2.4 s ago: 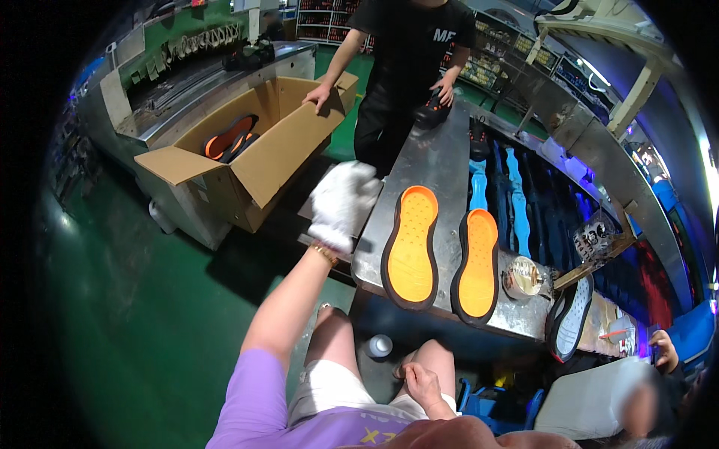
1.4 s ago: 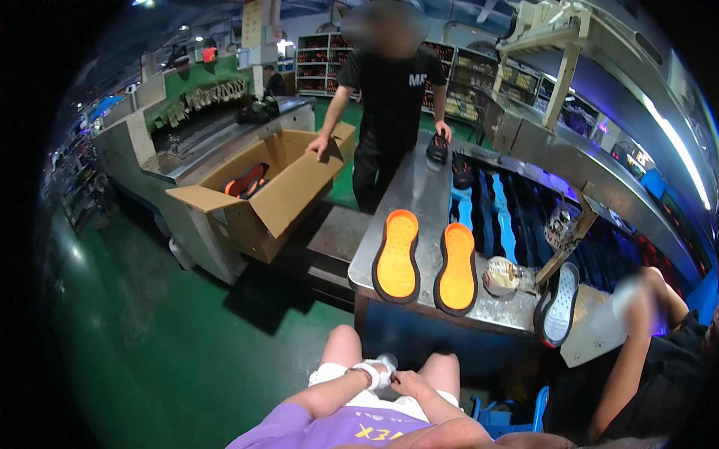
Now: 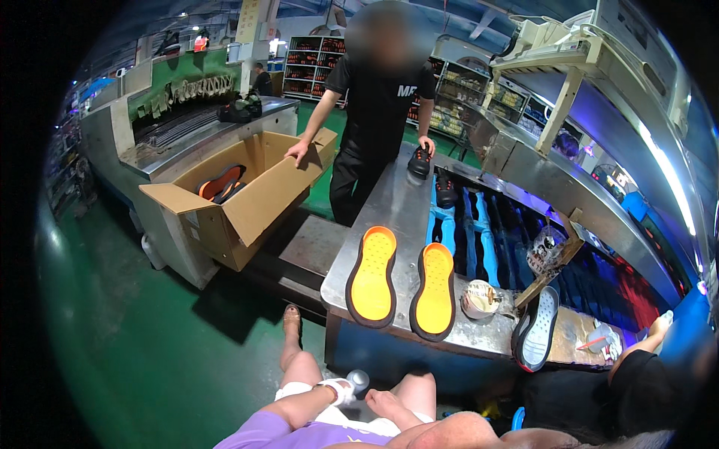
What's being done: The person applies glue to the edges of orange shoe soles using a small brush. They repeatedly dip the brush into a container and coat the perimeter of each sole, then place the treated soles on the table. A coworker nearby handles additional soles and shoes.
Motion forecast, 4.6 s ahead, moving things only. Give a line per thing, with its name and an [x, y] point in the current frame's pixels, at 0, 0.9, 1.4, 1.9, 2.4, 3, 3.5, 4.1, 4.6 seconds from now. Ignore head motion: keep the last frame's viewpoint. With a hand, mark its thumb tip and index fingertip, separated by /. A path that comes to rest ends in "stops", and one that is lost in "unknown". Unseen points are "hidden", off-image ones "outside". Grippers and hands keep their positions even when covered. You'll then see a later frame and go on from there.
left hand: [352, 399]/[349, 397] [371, 401]/[360, 403] [370, 396]/[369, 402] [363, 403]/[356, 403] [368, 397]/[363, 402] [370, 402]/[363, 404] [372, 390]/[365, 399] stops

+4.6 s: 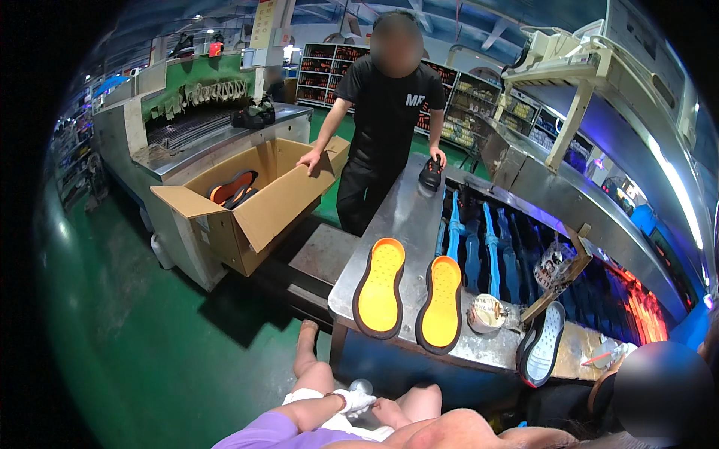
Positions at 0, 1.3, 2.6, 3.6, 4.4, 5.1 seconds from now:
left hand: [377, 402]/[369, 410] [285, 255]/[286, 257] [349, 263]/[343, 270] stops
right hand: [373, 408]/[374, 405] [360, 408]/[361, 409] [353, 423]/[354, 424] [359, 418]/[362, 418] [358, 417]/[361, 416] [354, 424]/[353, 425]

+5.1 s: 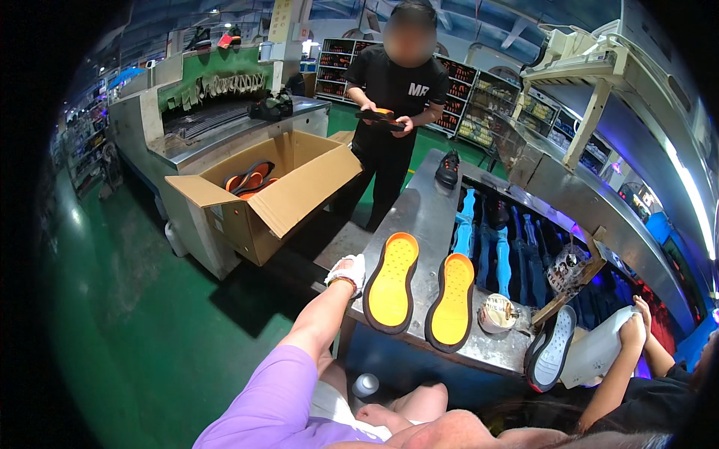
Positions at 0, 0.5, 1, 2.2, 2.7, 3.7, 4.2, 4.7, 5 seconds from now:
orange shoe sole with black rim: [452, 302] [452, 302] [452, 302] [452, 302] [452, 302] [452, 302] [451, 298] [422, 278] [397, 283]
right hand: [357, 419]/[355, 420] [358, 415]/[359, 415] [359, 412]/[362, 413] [365, 412]/[368, 413] [358, 410]/[361, 411] [412, 325]/[415, 319] [436, 290]/[466, 273] [407, 261]/[438, 242] [383, 263]/[418, 240]

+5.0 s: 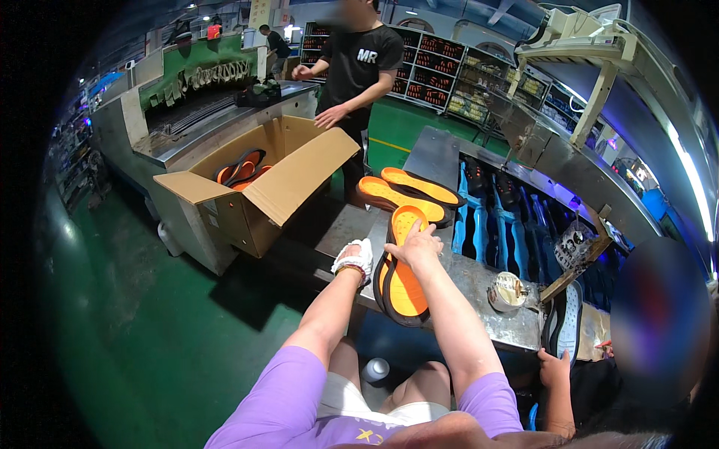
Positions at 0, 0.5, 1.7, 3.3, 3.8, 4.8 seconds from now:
orange shoe sole with black rim: [382, 276] [382, 276] [382, 276] [391, 288] [389, 287] [418, 315]
orange shoe sole with black rim: [406, 266] [406, 265] [418, 278] [417, 277] [415, 278] [436, 325]
left hand: [365, 241]/[359, 251] [371, 241]/[362, 250] [387, 261]/[374, 245] [385, 258]/[372, 249] stops
right hand: [390, 247]/[424, 221] [425, 255]/[429, 269] [450, 348]/[437, 351] [457, 319]/[425, 311] [448, 302]/[422, 299] [434, 363]/[434, 349]

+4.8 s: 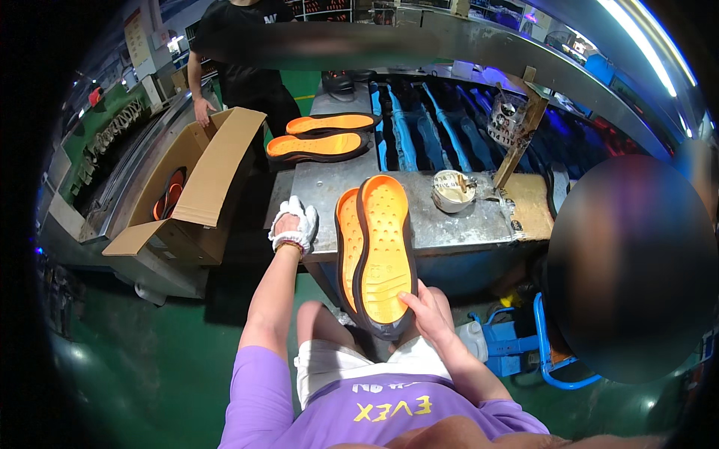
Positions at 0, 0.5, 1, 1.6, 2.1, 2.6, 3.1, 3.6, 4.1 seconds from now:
orange shoe sole with black rim: [348, 253] [342, 248] [509, 235] [507, 209] stops
orange shoe sole with black rim: [385, 253] [382, 259] [535, 247] [527, 202] stops
orange shoe sole with black rim: [317, 146] [317, 146] [317, 146] [317, 146] [317, 146] [317, 146] [311, 156] [307, 175] [307, 181]
orange shoe sole with black rim: [331, 123] [331, 123] [331, 123] [331, 123] [331, 123] [328, 124] [336, 131] [350, 162] [360, 183]
right hand: [400, 292]/[395, 277] [404, 301]/[402, 278] [535, 286]/[536, 270] [539, 218]/[535, 216] [422, 237]/[421, 229] [343, 140]/[351, 128] [343, 146]/[350, 142] [340, 173]/[346, 178] [383, 205]/[392, 190]

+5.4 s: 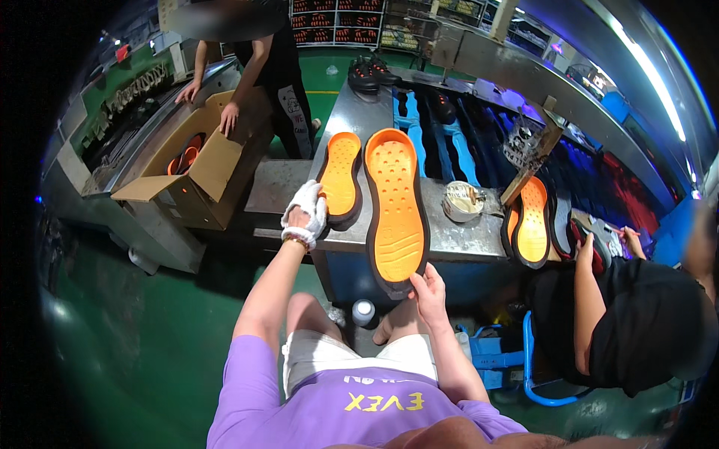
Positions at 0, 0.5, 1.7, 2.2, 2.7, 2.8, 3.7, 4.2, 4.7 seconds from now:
orange shoe sole with black rim: [395, 210] [320, 274] [303, 301] stops
left hand: [322, 199]/[320, 187] [332, 312]/[323, 292] [311, 322]/[302, 309] [310, 321]/[303, 309] stops
right hand: [413, 272]/[411, 260] [417, 292]/[412, 286] [467, 200]/[472, 199] [461, 205]/[466, 204] [464, 203]/[470, 203] [466, 203]/[470, 203] [476, 203]/[476, 202] [476, 202]/[475, 198] [476, 200]/[479, 197]

